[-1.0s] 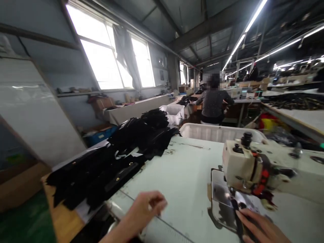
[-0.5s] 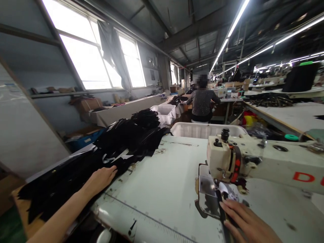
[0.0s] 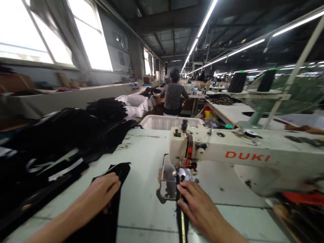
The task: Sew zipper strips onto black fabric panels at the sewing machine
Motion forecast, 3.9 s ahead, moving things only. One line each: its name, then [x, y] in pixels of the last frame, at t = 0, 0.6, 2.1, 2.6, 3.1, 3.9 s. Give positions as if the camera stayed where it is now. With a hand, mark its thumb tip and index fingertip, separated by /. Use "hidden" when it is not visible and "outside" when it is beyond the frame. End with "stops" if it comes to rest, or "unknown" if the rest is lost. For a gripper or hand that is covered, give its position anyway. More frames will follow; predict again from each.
black zipper strip with gold teeth: [182, 219] [184, 215] [183, 207] [183, 202] [183, 201] [184, 198]
black fabric panel with white strip and clasp: [101, 211] [156, 199] [157, 194] [158, 189] stops
left hand: [120, 180]/[114, 192] [167, 192]/[172, 182] [170, 196]/[182, 182] [169, 194]/[180, 180] [171, 189]/[183, 177] [170, 188]/[181, 175]
right hand: [182, 201]/[178, 188] [180, 200]/[177, 186] [184, 196]/[178, 190] [181, 189]/[178, 180] [182, 184]/[179, 175] [190, 184]/[179, 175]

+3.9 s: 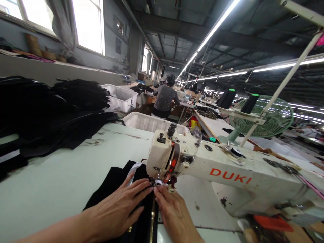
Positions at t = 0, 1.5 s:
black zipper strip with gold teeth: [153, 219] outside
black fabric panel with white strip and clasp: [123, 208] [103, 240]
left hand: [138, 204]/[156, 188] outside
right hand: [163, 200]/[153, 188] outside

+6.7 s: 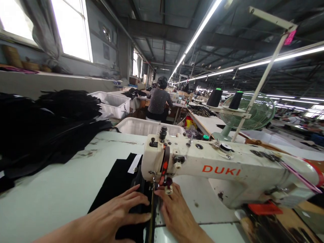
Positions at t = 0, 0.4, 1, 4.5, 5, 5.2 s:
black zipper strip with gold teeth: [152, 206] [153, 201] [152, 192] hidden [153, 240] outside
black fabric panel with white strip and clasp: [122, 197] [122, 196] [124, 183] hidden [187, 234] [189, 237]
plain black fabric panel: hidden hidden hidden [50, 207] outside outside
left hand: outside/[157, 216] [138, 223]/[154, 209] [140, 209]/[155, 203] [85, 182]/[76, 189] [115, 197]/[120, 193] [119, 201]/[132, 186]
right hand: [166, 204]/[153, 194] [164, 216]/[152, 221] [162, 213]/[150, 203] unknown

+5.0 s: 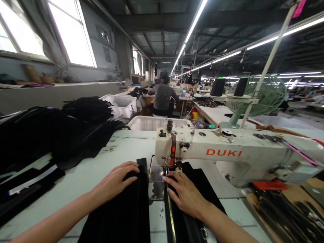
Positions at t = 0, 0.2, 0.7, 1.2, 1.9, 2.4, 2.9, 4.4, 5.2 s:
black zipper strip with gold teeth: [170, 208] [171, 212] [174, 217] [178, 216] [174, 220] [174, 220] [174, 220] [172, 214] [167, 196]
black fabric panel with white strip and clasp: [197, 206] [199, 208] [205, 215] [207, 216] [207, 223] [207, 223] [207, 223] [202, 209] [190, 189]
plain black fabric panel: [120, 211] [122, 213] [115, 227] [112, 237] [108, 238] outside outside [141, 207] [140, 193]
left hand: [137, 179]/[140, 177] [140, 182]/[148, 172] [140, 181]/[137, 177] [132, 184]/[127, 183] [119, 193]/[114, 198] [112, 205]/[112, 209] [115, 205]/[118, 209] [166, 209]/[171, 190] [161, 205]/[166, 183]
right hand: [170, 191]/[163, 180] [172, 193]/[165, 183] [172, 211]/[166, 202] [163, 214]/[156, 205] [140, 233]/[137, 223] [151, 235]/[137, 233] outside [178, 219]/[176, 230] [170, 187]/[165, 182]

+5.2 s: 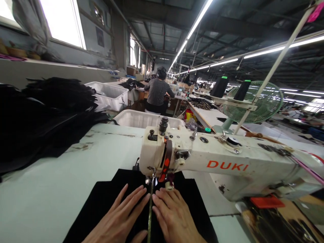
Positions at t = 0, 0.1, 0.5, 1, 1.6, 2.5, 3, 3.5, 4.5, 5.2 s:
black zipper strip with gold teeth: [150, 217] [151, 217] [151, 218] [151, 216] [151, 216] [151, 214] [151, 236] [153, 239] [151, 221] [152, 195]
black fabric panel with white strip and clasp: [183, 213] [184, 211] [183, 211] [182, 209] [183, 209] [181, 206] [188, 230] outside [190, 235] [184, 204]
plain black fabric panel: [114, 213] [115, 212] [117, 211] [117, 210] [116, 210] [117, 207] [108, 231] outside [106, 229] [115, 195]
left hand: [142, 228]/[151, 198] [139, 228]/[152, 199] [140, 231]/[153, 200] [138, 231]/[153, 197] [143, 232]/[154, 198] [140, 225]/[155, 188] [147, 223]/[154, 189] outside outside [108, 242]/[154, 222]
right hand: [156, 205]/[151, 197] [156, 203]/[151, 196] [157, 203]/[150, 196] [159, 202]/[152, 196] [158, 203]/[152, 194] [158, 201]/[153, 189] [158, 196]/[152, 186] outside outside [152, 216]/[147, 219]

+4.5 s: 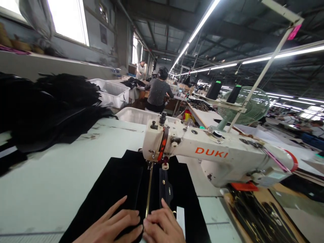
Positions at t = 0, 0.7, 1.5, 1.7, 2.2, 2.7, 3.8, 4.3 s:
black zipper strip with gold teeth: [149, 192] [150, 174] [151, 166] [152, 166] [152, 167] [153, 166] hidden hidden
black fabric panel with white strip and clasp: [178, 197] [176, 181] [175, 172] [176, 171] [176, 169] [176, 167] [178, 166] [177, 164]
plain black fabric panel: [114, 196] [121, 172] [126, 160] [127, 160] [127, 158] [127, 156] [127, 154] [127, 153]
left hand: outside/[146, 235] [116, 205]/[152, 191] [126, 180]/[152, 173] [128, 179]/[152, 172] [131, 178]/[152, 173] [130, 178]/[152, 173] [127, 176]/[153, 169] [134, 175]/[152, 170]
right hand: [148, 224]/[144, 225] [150, 189]/[146, 191] [156, 174]/[156, 167] [155, 171]/[156, 165] [156, 168]/[156, 166] [158, 168]/[156, 163] [154, 172]/[150, 169] [155, 172]/[152, 173]

